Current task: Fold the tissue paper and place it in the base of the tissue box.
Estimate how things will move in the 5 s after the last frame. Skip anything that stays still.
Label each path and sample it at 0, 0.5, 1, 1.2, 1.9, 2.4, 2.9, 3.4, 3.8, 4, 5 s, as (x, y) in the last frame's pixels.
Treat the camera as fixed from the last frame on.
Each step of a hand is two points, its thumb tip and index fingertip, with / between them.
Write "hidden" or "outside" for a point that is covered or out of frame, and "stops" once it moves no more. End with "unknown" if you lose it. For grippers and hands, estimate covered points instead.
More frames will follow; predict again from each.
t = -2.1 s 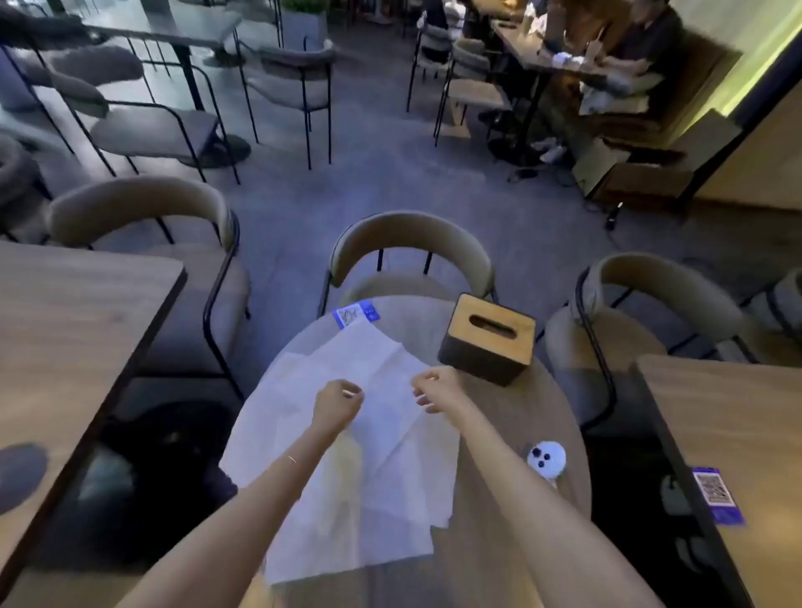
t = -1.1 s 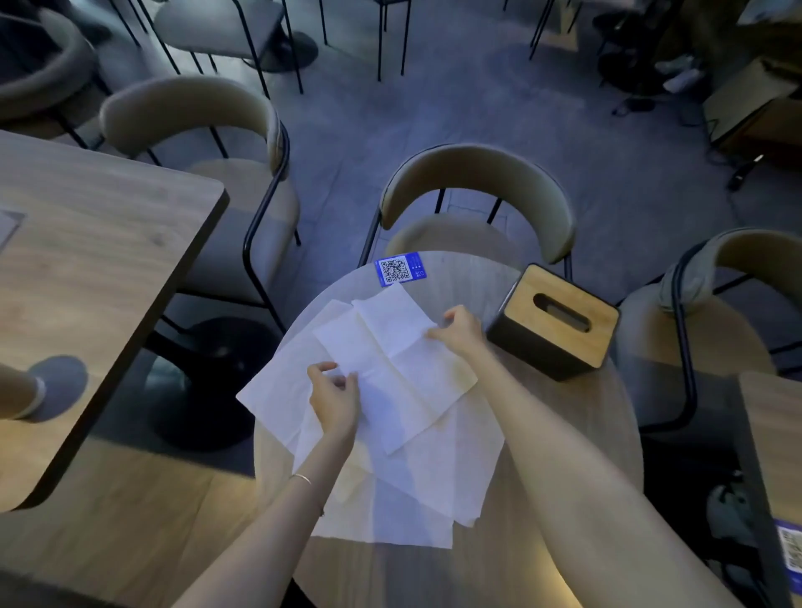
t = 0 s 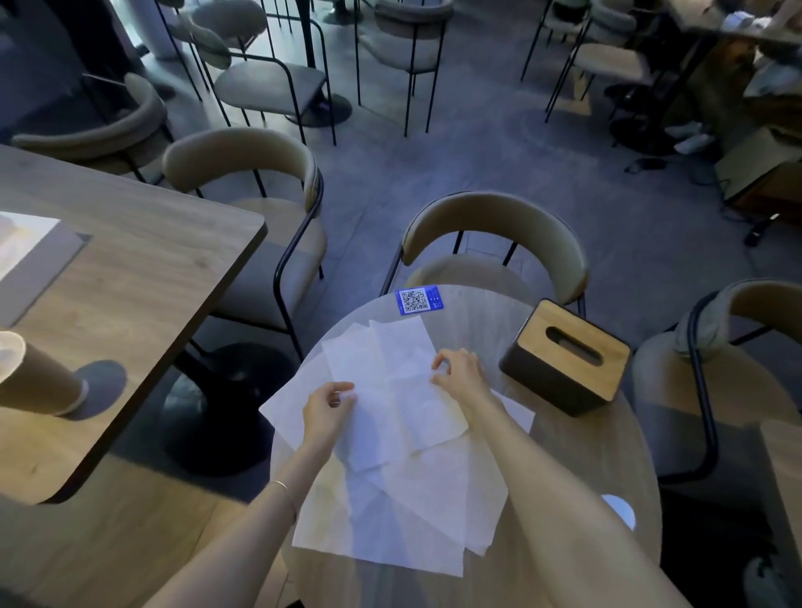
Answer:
white tissue sheet: (395, 392) (391, 392) (383, 381) (374, 374) (462, 358) (504, 364) (528, 353) (525, 376) (539, 393) (534, 397) (456, 398)
slotted wooden lid: (574, 347) (574, 347) (574, 347) (574, 347) (574, 347) (574, 347) (574, 347) (574, 347) (573, 347) (573, 348) (460, 316)
left hand: (353, 394)/(355, 387) (342, 389)/(343, 382) (340, 367)/(342, 356) (353, 353)/(359, 339) (449, 326)/(435, 297) (496, 350)/(502, 318) (521, 313)/(498, 269) (526, 358)/(518, 358) (541, 375)/(537, 356) (539, 375)/(531, 365) (452, 371)/(451, 374)
right hand: (433, 374)/(436, 368) (433, 369)/(439, 369) (434, 375)/(441, 358) (391, 391)/(396, 353) (481, 350)/(478, 349) (524, 355)/(528, 346) (561, 331)/(572, 326) (587, 352)/(577, 354) (524, 327)/(547, 330) (524, 329)/(549, 330) (444, 340)/(450, 334)

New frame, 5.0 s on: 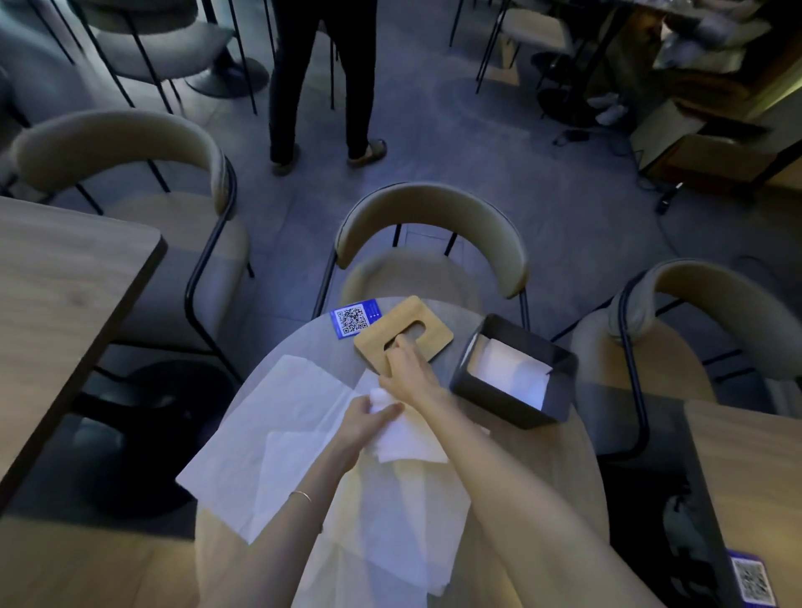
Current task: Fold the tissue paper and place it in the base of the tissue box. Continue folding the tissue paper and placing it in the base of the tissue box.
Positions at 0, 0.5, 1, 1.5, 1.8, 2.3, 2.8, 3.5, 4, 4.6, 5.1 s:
white tissue sheet: (406, 434) (444, 350) (514, 368) (508, 367) (514, 369) (514, 369) (514, 369) (514, 369) (514, 369) (514, 369) hidden
white tissue sheet: (401, 501) (401, 501) (401, 501) (401, 501) (401, 501) (410, 476) (407, 470) (439, 408) (480, 422) (454, 434) (494, 421)
left hand: (399, 406)/(398, 407) (447, 324)/(440, 325) (501, 344)/(509, 308) (509, 339)/(515, 324) (402, 395)/(395, 397) (394, 490)/(385, 490) (411, 464)/(384, 444) (438, 437)/(431, 423) (473, 400)/(466, 414) (434, 390)/(412, 348) (473, 375)/(486, 360)
right hand: (388, 368)/(394, 357) (461, 300)/(479, 292) (544, 371)/(545, 361) (529, 365)/(546, 353) (428, 372)/(422, 362) (421, 412)/(426, 407) (422, 422)/(424, 421) (466, 389)/(465, 380) (529, 347)/(553, 328) (466, 401)/(472, 399) (513, 374)/(516, 382)

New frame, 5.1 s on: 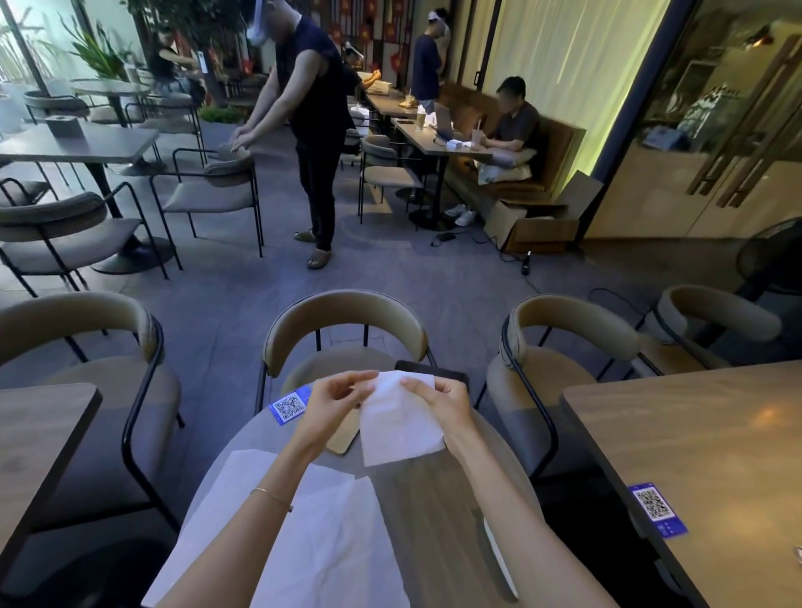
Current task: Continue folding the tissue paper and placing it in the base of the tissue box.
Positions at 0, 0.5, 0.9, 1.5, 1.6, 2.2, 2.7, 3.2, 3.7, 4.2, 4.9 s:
white tissue sheet: (401, 417) (410, 409) (414, 402) (418, 400) (422, 397) (428, 398) (428, 409) (425, 407) (425, 407) hidden hidden
white tissue sheet: (326, 552) (326, 552) (326, 552) (326, 552) (326, 552) (326, 552) (326, 552) (326, 552) (297, 593) (353, 467) (403, 427)
left hand: (374, 386)/(380, 374) (392, 388)/(365, 375) (401, 372)/(398, 386) (400, 380)/(390, 370) (403, 377)/(407, 374) (413, 395)/(419, 380) (415, 403)/(416, 397) (294, 493)/(293, 489) (283, 538)/(288, 532) (324, 448)/(300, 455) (356, 392)/(358, 392)
right hand: (401, 378)/(407, 386) (420, 380)/(425, 388) (425, 375)/(432, 382) (433, 396)/(432, 383) (439, 394)/(444, 382) (452, 389)/(445, 385) (445, 408)/(445, 397) (328, 483)/(319, 478) (309, 519)/(312, 521) (398, 404)/(398, 386) (465, 400)/(461, 396)

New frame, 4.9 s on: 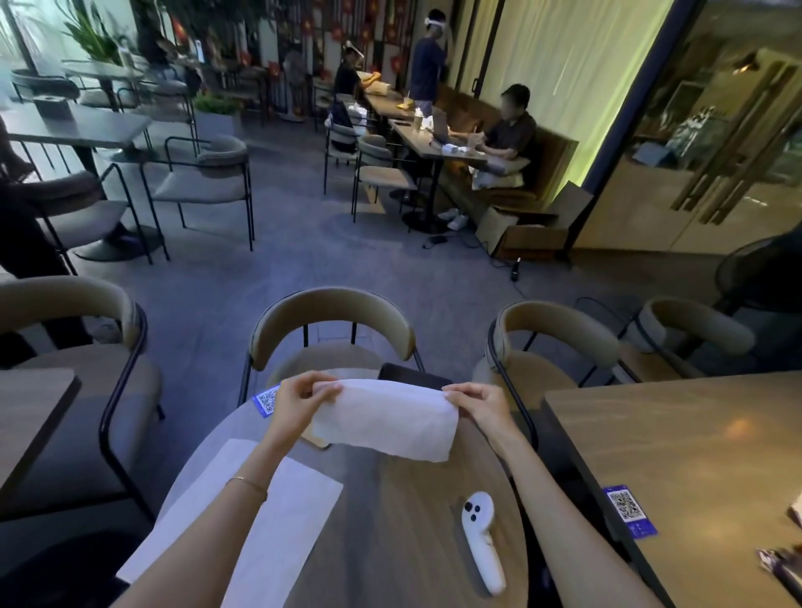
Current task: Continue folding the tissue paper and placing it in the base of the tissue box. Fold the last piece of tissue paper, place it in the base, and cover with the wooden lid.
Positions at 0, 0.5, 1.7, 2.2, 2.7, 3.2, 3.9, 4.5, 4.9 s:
white tissue sheet: (385, 419) (406, 409) (411, 410) (423, 397) (411, 410) (403, 397) (403, 405) (403, 405) hidden
white tissue sheet: (244, 527) (244, 527) (244, 527) (244, 527) (244, 527) (244, 527) (246, 538) (249, 513) (330, 416)
left hand: (341, 385)/(343, 385) (398, 409)/(393, 372) (393, 380)/(400, 376) (404, 380)/(398, 343) (397, 394)/(399, 386) (392, 368)/(397, 362) (212, 559)/(202, 561) (266, 505)/(253, 496) (314, 378)/(327, 385)
right hand: (448, 397)/(444, 393) (422, 363)/(420, 371) (439, 388)/(427, 372) (443, 396)/(442, 390) (434, 397)/(434, 400) (416, 373)/(420, 365) (283, 468)/(269, 471) (275, 459)/(275, 459) (335, 388)/(365, 351)

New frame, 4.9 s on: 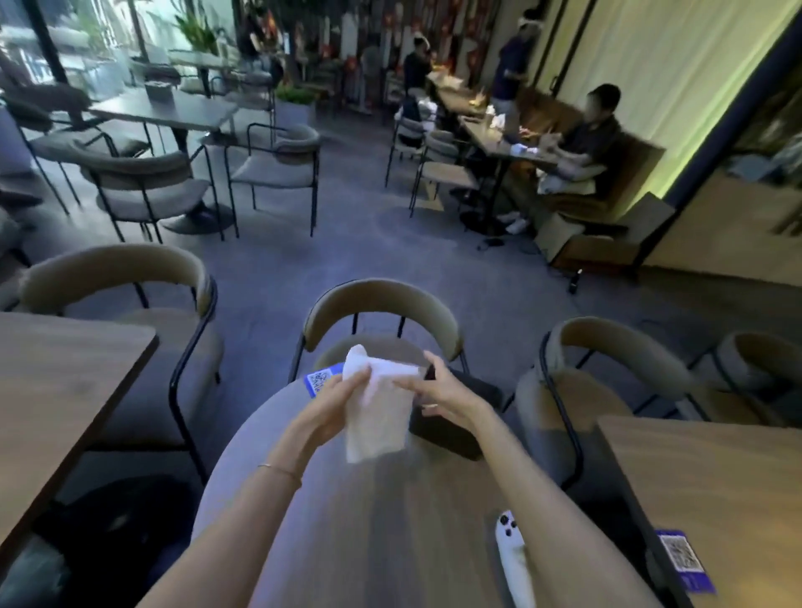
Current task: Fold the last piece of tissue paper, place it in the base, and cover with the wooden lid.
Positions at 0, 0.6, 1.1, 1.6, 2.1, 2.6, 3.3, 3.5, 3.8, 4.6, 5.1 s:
white tissue sheet: (378, 405) (442, 399) (453, 408) (475, 384) (457, 405) (428, 452) (403, 515) (403, 515) (403, 515) (403, 515) hidden
slotted wooden lid: (367, 395) (367, 395) (367, 395) (367, 395) (367, 395) (367, 395) (371, 390) (368, 394) (365, 399) (406, 438) (409, 508)
black tissue box base: (455, 417) (455, 417) (455, 417) (455, 417) (456, 411) (428, 457) (404, 524) stops
left hand: (369, 367)/(380, 375) (449, 371)/(436, 364) (436, 371)/(438, 372) (458, 377)/(447, 353) (441, 395)/(440, 378) (409, 444)/(406, 426) (389, 402)/(379, 388) (354, 407)/(340, 418) (346, 401)/(341, 414) (380, 424)/(363, 404) (383, 494)/(365, 468)
right hand: (389, 380)/(420, 347) (457, 394)/(492, 349) (475, 388)/(473, 386) (488, 389)/(493, 380) (482, 407)/(487, 399) (454, 452)/(461, 440) (420, 420)/(422, 420) (401, 383)/(402, 394) (384, 387)/(392, 370) (431, 429)/(455, 422) (435, 502)/(465, 495)

